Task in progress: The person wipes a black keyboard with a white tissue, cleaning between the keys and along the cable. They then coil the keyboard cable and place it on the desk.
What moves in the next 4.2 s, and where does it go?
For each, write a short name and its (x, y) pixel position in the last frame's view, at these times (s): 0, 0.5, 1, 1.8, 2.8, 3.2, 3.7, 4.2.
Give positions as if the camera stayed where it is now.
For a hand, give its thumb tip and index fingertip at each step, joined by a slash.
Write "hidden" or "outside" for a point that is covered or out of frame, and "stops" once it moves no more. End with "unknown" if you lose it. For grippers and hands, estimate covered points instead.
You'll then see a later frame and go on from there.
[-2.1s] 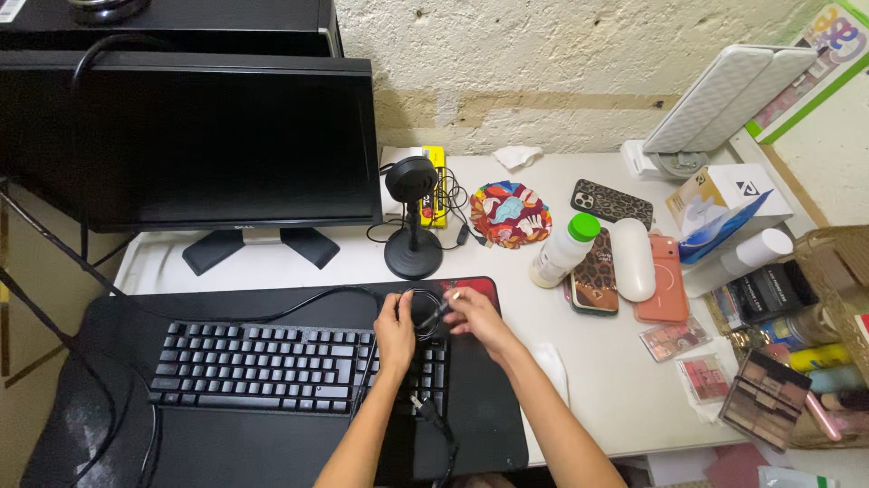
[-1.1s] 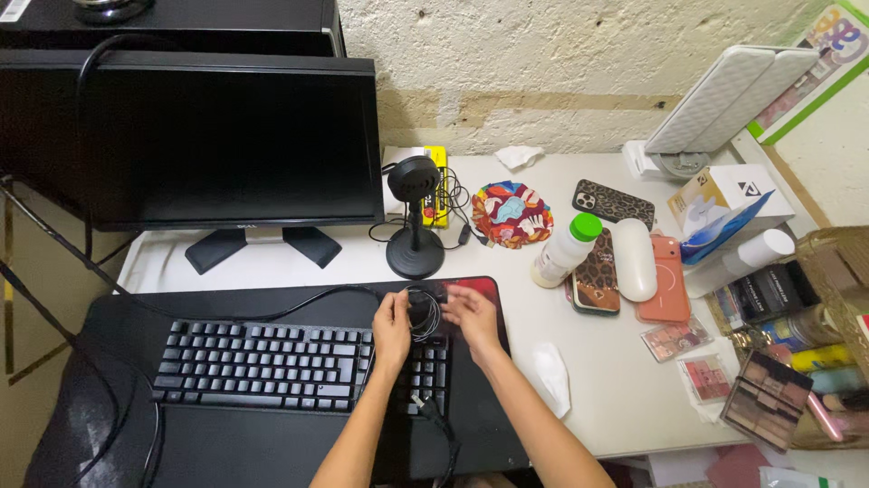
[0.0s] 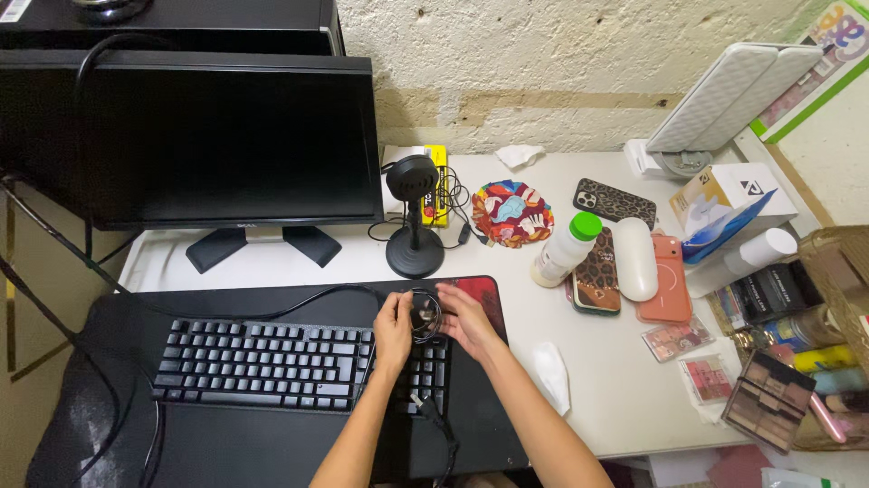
left hand: (409, 292)/(413, 307) (412, 296)/(415, 307) (415, 294)/(416, 302) (416, 287)/(414, 301) (408, 324)/(418, 316) (415, 358)/(398, 307) (391, 393)/(396, 326) (392, 383)/(397, 320)
right hand: (443, 292)/(434, 285) (432, 311)/(420, 307) (434, 314)/(434, 294) (420, 333)/(427, 294) (413, 314)/(419, 298) (417, 315)/(420, 302) (431, 311)/(438, 289) (432, 313)/(420, 304)

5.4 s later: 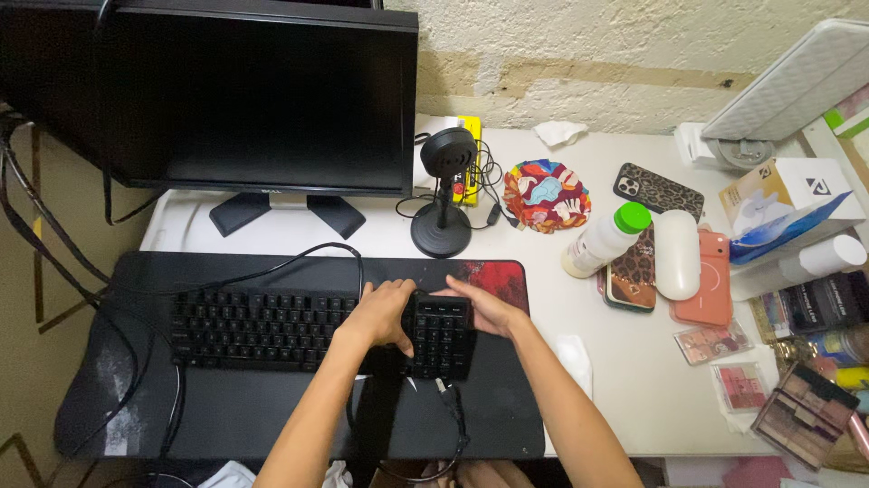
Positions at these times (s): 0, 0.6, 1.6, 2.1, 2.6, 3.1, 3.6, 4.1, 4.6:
thick black power cord with plug: (360, 258) (360, 258) (375, 295) (383, 325) (350, 353) (498, 322) (544, 297) (543, 295) (486, 286)
white tissue: (574, 361) (574, 361) (574, 361) (574, 361) (574, 361) (574, 361) (574, 361) (573, 375) (579, 395)
left hand: (405, 355)/(412, 292) (411, 343)/(412, 286) (365, 349)/(333, 345) (357, 392)/(346, 402) (337, 329)/(353, 328) (454, 272)/(427, 250) (523, 289)/(507, 260) (563, 343)/(544, 326) (551, 357)/(541, 356)
right hand: (450, 277)/(427, 298) (457, 297)/(467, 300) (449, 339)/(447, 328) (473, 458)/(455, 440) (489, 396)/(483, 384) (601, 335)/(612, 324) (623, 354)/(622, 343) (628, 351)/(634, 339) (566, 363)/(579, 348)

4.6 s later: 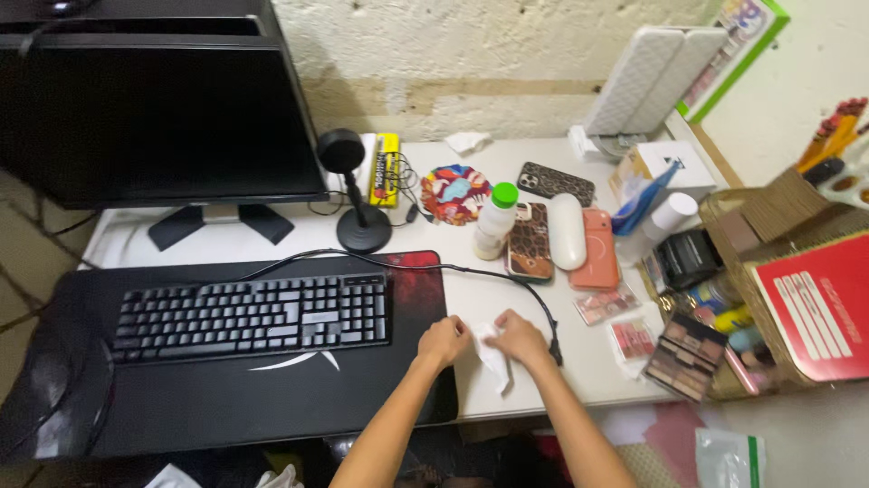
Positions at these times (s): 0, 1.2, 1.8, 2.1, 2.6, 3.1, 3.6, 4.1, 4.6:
white tissue: (492, 358) (381, 304) (350, 284) (329, 317) (293, 329) (282, 345) (355, 308) (356, 298) (343, 338)
left hand: (469, 329)/(463, 331) (340, 298)/(335, 302) (292, 342)/(270, 311) (287, 351)/(274, 316) (285, 351)/(273, 317) (281, 354)/(271, 317) (292, 348)/(266, 315) (315, 351)/(303, 317) (314, 349)/(301, 316)
right hand: (488, 338)/(500, 323) (401, 293)/(395, 287) (371, 289)/(370, 268) (354, 331)/(354, 293) (314, 347)/(317, 307) (308, 369)/(291, 330) (386, 321)/(378, 287) (366, 316)/(366, 281) (352, 370)/(343, 331)

